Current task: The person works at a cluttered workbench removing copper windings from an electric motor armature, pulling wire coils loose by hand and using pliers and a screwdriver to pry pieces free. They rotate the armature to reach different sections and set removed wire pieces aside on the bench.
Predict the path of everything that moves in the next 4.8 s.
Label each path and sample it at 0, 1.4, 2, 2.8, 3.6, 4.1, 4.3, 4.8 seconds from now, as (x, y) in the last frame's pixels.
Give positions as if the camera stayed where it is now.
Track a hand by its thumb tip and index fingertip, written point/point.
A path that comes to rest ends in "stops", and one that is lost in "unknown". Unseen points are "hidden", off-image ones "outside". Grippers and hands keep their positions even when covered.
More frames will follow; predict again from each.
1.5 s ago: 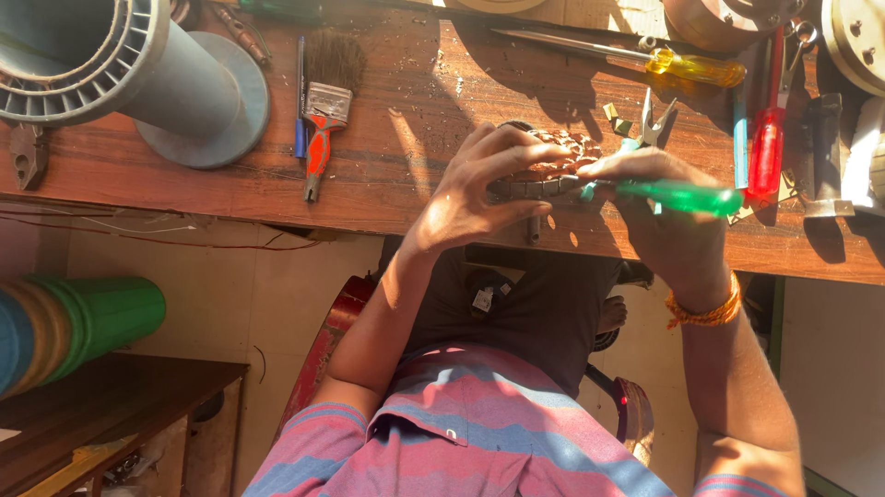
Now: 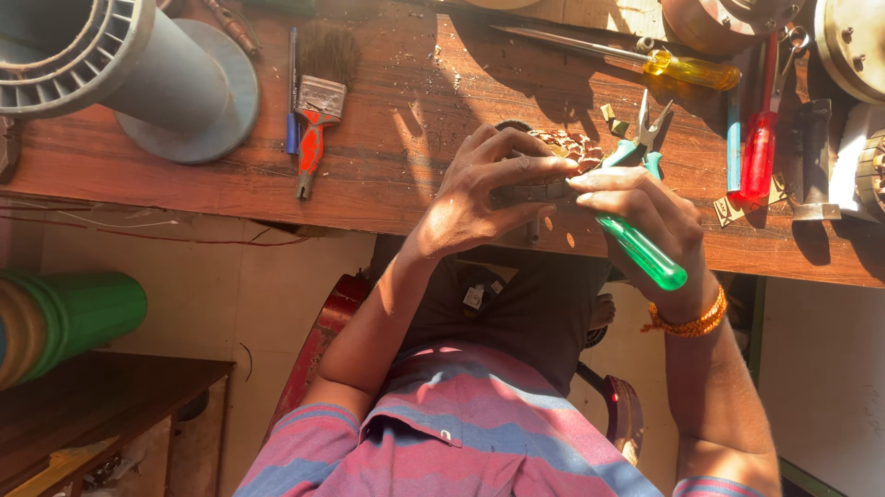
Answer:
copper-wound motor armature: (550, 166) (556, 162) (553, 164) (528, 103) (523, 96) (522, 106) (528, 137) (517, 150)
green-handled screwdriver: (629, 242) (645, 249) (628, 251) (731, 218) (697, 211) (735, 190) (685, 161) (649, 145)
left hand: (549, 211)/(570, 161) (565, 201)/(572, 157) (564, 197)/(568, 164) (518, 125)/(470, 23) (502, 104)/outside (499, 135)/(462, 22) (495, 159)/(488, 67) (481, 185)/(457, 93)
right hand: (592, 210)/(593, 202) (580, 217)/(588, 214) (581, 215)/(591, 216) (678, 199)/(671, 203) (644, 186)/(643, 193) (674, 179)/(682, 188) (664, 182)/(670, 198) (639, 206)/(641, 212)

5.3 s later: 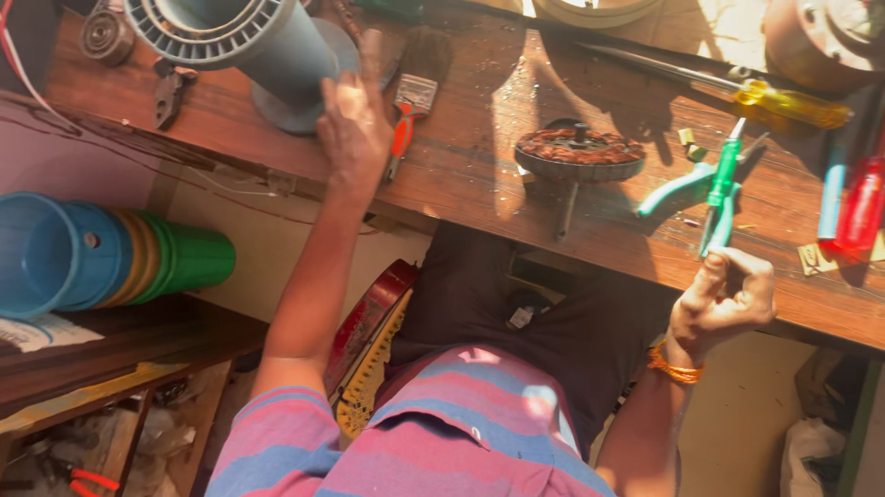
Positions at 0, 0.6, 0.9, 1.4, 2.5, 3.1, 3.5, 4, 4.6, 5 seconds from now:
blue ballpoint pen: (455, 171) (550, 293) (595, 285) (710, 264) (685, 199) (650, 236) (563, 244) (554, 230) (470, 84) (384, 41)
left hand: (388, 104)/(369, 32) (535, 317)/(545, 245) (513, 346)/(520, 301) (583, 194)/(582, 147) (582, 185)/(580, 148) (447, 201)/(527, 224) (479, 218)/(526, 249) (490, 214)/(535, 223) (448, 138)/(448, 100) (386, 107)/(364, 37)
right hand: (719, 253)/(719, 260) (526, 283)/(515, 269) outside/(757, 463) (670, 258)/(695, 225) (609, 180)/(620, 174) (627, 236)/(638, 205) (516, 240)/(515, 227) (528, 233)/(527, 226) (578, 237)/(578, 221) (665, 194)/(665, 189)

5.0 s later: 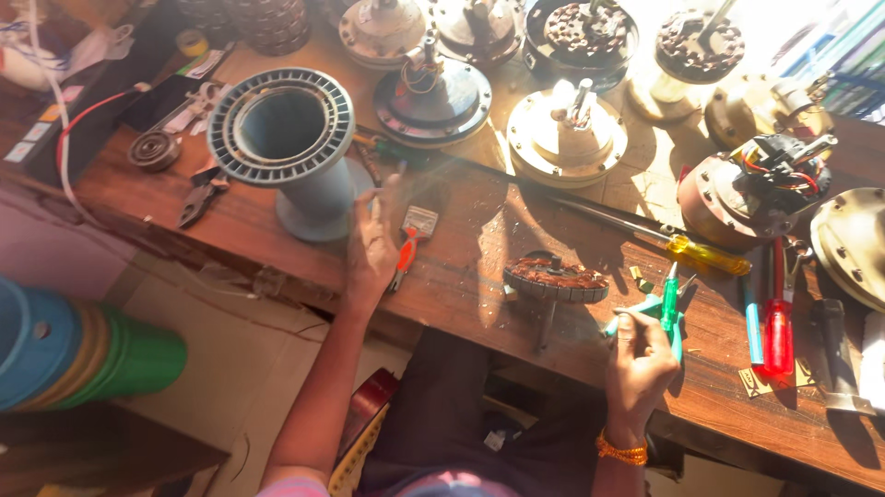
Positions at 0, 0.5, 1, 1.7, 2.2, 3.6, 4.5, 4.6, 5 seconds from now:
blue ballpoint pen: (398, 179) (393, 201) stops
left hand: (396, 228)/(389, 176) (370, 223)/(374, 217) (373, 233)/(379, 227) (379, 230)/(374, 207) (494, 283)/(499, 265) (566, 305)/(569, 273) (574, 264)/(582, 259) (558, 270)/(571, 270) (554, 272)/(565, 273)
right hand: (626, 317)/(624, 313) (608, 311)/(623, 309) (633, 319)/(634, 318) (635, 324)/(631, 321) (565, 318)/(578, 308) (600, 295)/(594, 279) (577, 255)/(586, 246) (568, 273)/(576, 262) (568, 316)/(567, 302)

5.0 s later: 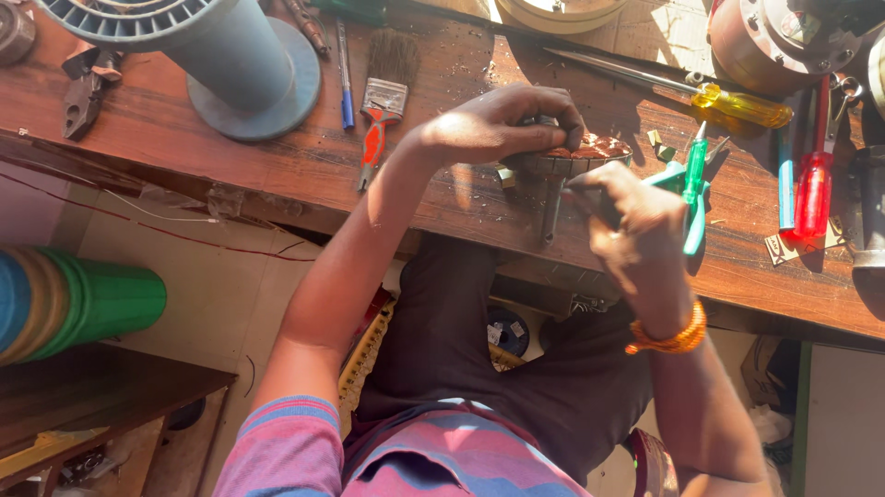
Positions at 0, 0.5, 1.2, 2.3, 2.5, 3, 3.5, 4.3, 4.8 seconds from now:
left hand: (563, 143)/(575, 144) (587, 195)/(609, 140) (595, 183)/(594, 144) (571, 140)/(577, 140) (576, 186)/(587, 135) (589, 185)/(595, 144) (594, 168)/(583, 104) (568, 142)/(577, 140) (588, 193)/(595, 146)
right hand: (580, 198)/(580, 180) (601, 209)/(595, 197) (610, 128)/(612, 120) (567, 198)/(582, 187) (560, 212)/(565, 204) (647, 180)/(647, 173) (600, 116)/(603, 108) (577, 182)/(584, 168) (624, 206)/(628, 200)

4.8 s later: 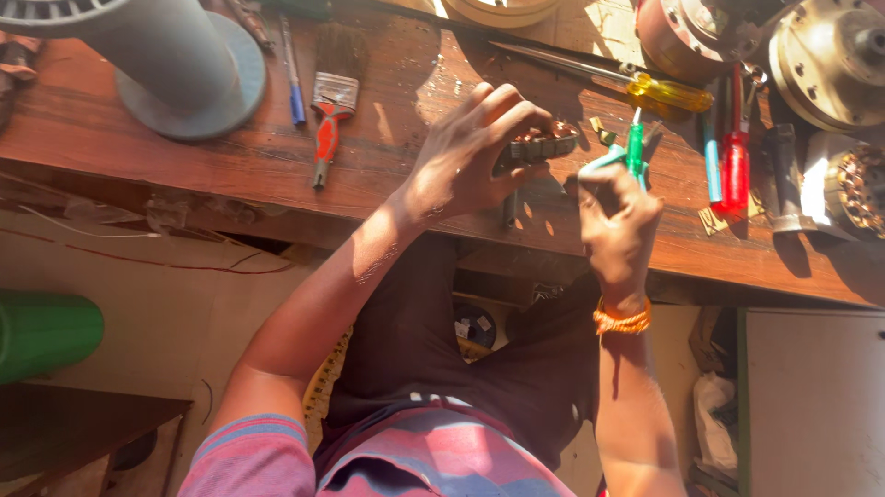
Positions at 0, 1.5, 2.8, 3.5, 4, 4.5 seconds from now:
left hand: (541, 174)/(544, 128) (518, 129)/(523, 116) (545, 116)/(542, 92) (531, 177)/(533, 116) (533, 171)/(529, 119) (544, 163)/(530, 138)
right hand: (575, 186)/(577, 181) (525, 183)/(531, 173) (539, 88)/(554, 76) (537, 199)/(539, 187) (572, 153)/(575, 144) (554, 138)/(556, 127)

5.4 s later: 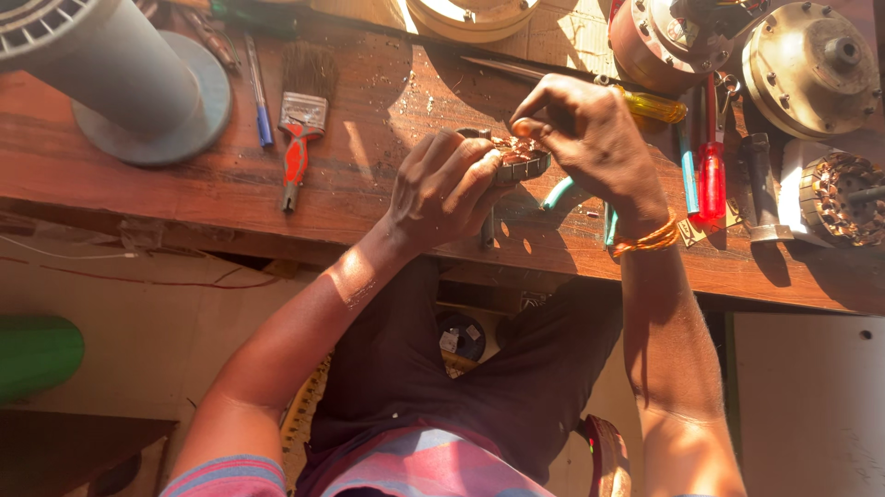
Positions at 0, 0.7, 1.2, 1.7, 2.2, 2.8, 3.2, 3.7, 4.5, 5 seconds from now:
copper-wound motor armature: (506, 160) (493, 161) (479, 165) (497, 162) (503, 165) (502, 162) (511, 157) (510, 155) (504, 156) (491, 159)
left hand: (513, 182)/(495, 161) (500, 141)/(500, 137) (489, 151)/(499, 144) (497, 195)/(496, 119) (520, 198)/(518, 143) (493, 197)/(508, 148) (497, 193)/(518, 148) (513, 187)/(510, 152) (505, 188)/(503, 146) (508, 187)/(506, 145)
right hand: (514, 125)/(520, 119) (504, 109)/(520, 100) (494, 167)/(508, 152) (506, 210)/(511, 194) (508, 205)/(513, 210) (506, 209)/(505, 210) (511, 204)/(500, 201) (511, 211)/(517, 206) (556, 198)/(553, 189) (530, 156)/(528, 137)

